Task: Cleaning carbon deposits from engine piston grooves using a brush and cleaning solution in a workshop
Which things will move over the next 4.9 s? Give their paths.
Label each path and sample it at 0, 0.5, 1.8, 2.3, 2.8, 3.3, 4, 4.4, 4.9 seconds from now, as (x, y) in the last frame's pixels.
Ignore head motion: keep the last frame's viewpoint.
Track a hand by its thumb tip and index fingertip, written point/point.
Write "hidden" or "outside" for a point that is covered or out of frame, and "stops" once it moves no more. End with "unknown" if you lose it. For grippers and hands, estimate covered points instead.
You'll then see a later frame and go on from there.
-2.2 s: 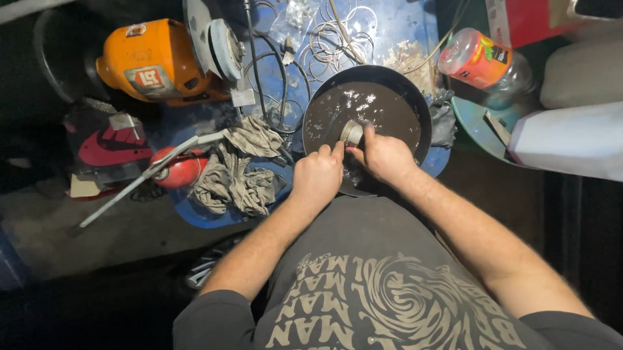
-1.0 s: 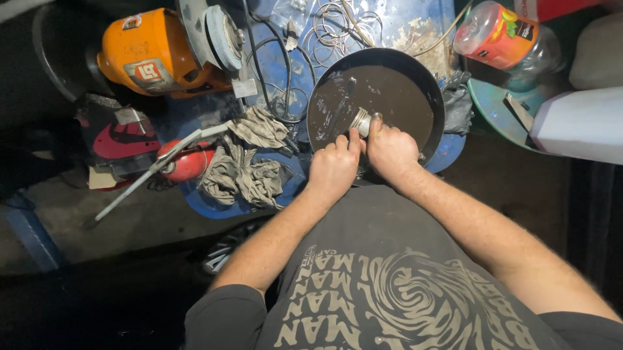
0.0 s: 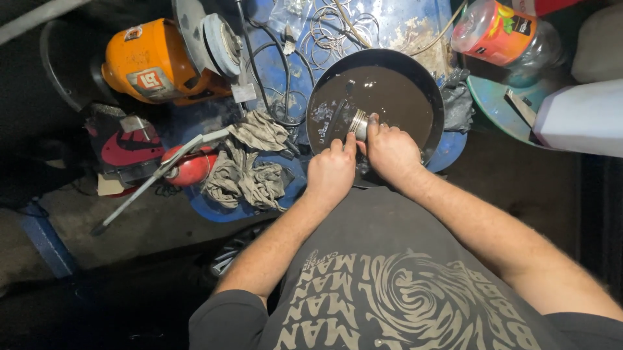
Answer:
right hand: (362, 146)/(376, 116) (363, 143)/(378, 116) (352, 139)/(375, 145) (353, 139)/(375, 146) (352, 133)/(376, 145) (350, 136)/(374, 144) (359, 146)/(374, 140) (360, 144)/(374, 141) (367, 149)/(372, 144)

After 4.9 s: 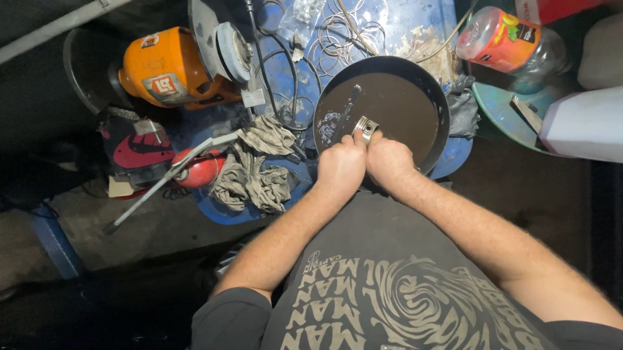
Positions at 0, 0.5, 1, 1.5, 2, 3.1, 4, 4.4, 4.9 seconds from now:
left hand: (355, 146)/(357, 133) (359, 135)/(357, 129) (351, 150)/(355, 135) (346, 158)/(351, 142) (354, 151)/(351, 138) (345, 153)/(350, 139) (353, 154)/(356, 140) (354, 151)/(357, 137) (357, 149)/(358, 133)

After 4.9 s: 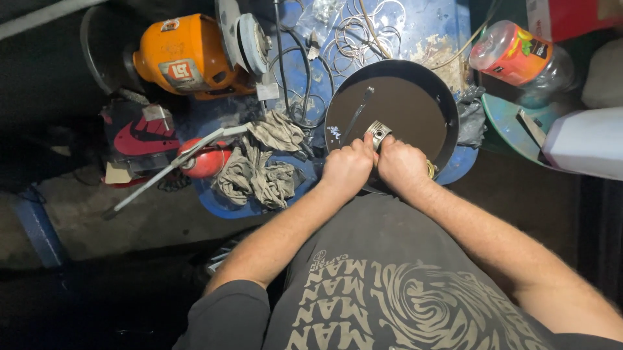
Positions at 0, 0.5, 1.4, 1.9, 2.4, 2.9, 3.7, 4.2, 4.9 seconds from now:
silver engine piston with connecting rod: (378, 134) (378, 136) (378, 133) (382, 130) (381, 131) (380, 130) (382, 128) (381, 126) (395, 121)
left hand: (367, 150)/(369, 134) (353, 159)/(361, 143) (358, 159)/(365, 141) (369, 149)/(369, 133) (358, 150)/(362, 135) (357, 153)/(364, 138) (361, 146)/(362, 132) (355, 145)/(355, 151) (370, 153)/(368, 160)
right hand: (375, 154)/(392, 149) (371, 155)/(393, 150) (371, 154)/(393, 148) (374, 148)/(397, 145) (373, 148)/(396, 145) (371, 147)/(396, 145) (374, 140)/(397, 146) (377, 135)/(396, 145) (387, 137)/(413, 138)

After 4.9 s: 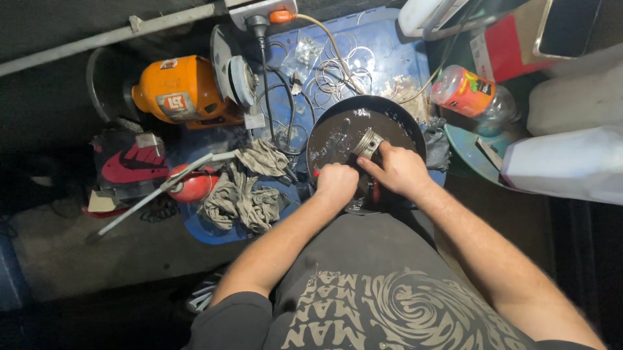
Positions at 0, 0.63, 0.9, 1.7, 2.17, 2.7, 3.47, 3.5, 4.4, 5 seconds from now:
silver engine piston with connecting rod: (368, 145) (356, 153) stops
left hand: (349, 176)/(347, 183) (332, 176)/(336, 167) (337, 179)/(347, 161) (339, 174)/(344, 163) (339, 172)/(343, 167) (346, 166)/(345, 161) (335, 177)/(340, 165) (335, 177)/(340, 164) (338, 171)/(342, 162) (347, 163)/(345, 162)
right hand: (362, 159)/(385, 159) (352, 164)/(373, 167) (351, 164)/(373, 170) (350, 168)/(372, 171) (350, 167)/(372, 171) (354, 177)/(371, 171) (348, 162)/(371, 168) (348, 160)/(370, 169) (344, 167)/(371, 175) (355, 174)/(371, 176)

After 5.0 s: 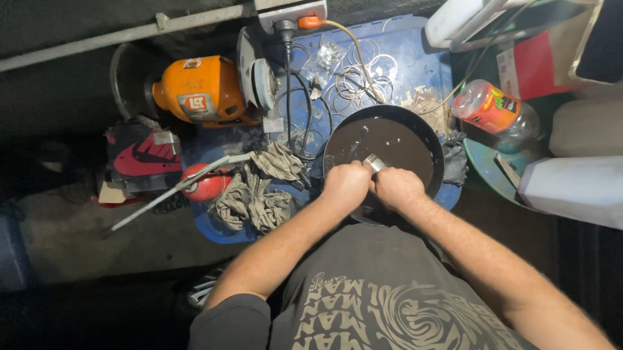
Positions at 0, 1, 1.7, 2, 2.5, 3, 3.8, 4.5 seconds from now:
silver engine piston with connecting rod: (374, 165) (372, 168) (365, 171) stops
left hand: (364, 173)/(362, 172) (360, 179)/(358, 179) (357, 187)/(355, 174) (350, 184)/(353, 172) (356, 185)/(356, 175) (351, 193)/(350, 181) (353, 189)/(352, 179) (355, 186)/(351, 186)
right hand: (371, 184)/(387, 188) (372, 186)/(385, 185) (364, 191)/(382, 186) (361, 178)/(382, 187) (362, 178)/(378, 184) (360, 177)/(379, 185) (359, 182)/(378, 182) (374, 195)/(380, 180)

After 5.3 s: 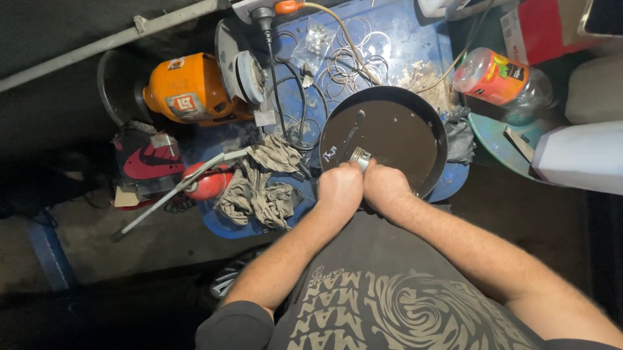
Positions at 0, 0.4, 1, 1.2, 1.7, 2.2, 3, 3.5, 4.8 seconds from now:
right hand: (370, 180)/(377, 163) (369, 179)/(373, 167) (356, 174)/(380, 176) (360, 168)/(381, 175) (361, 176)/(382, 174) (357, 177)/(381, 175) (363, 178)/(379, 174) (373, 178)/(379, 174) (373, 176)/(379, 174)

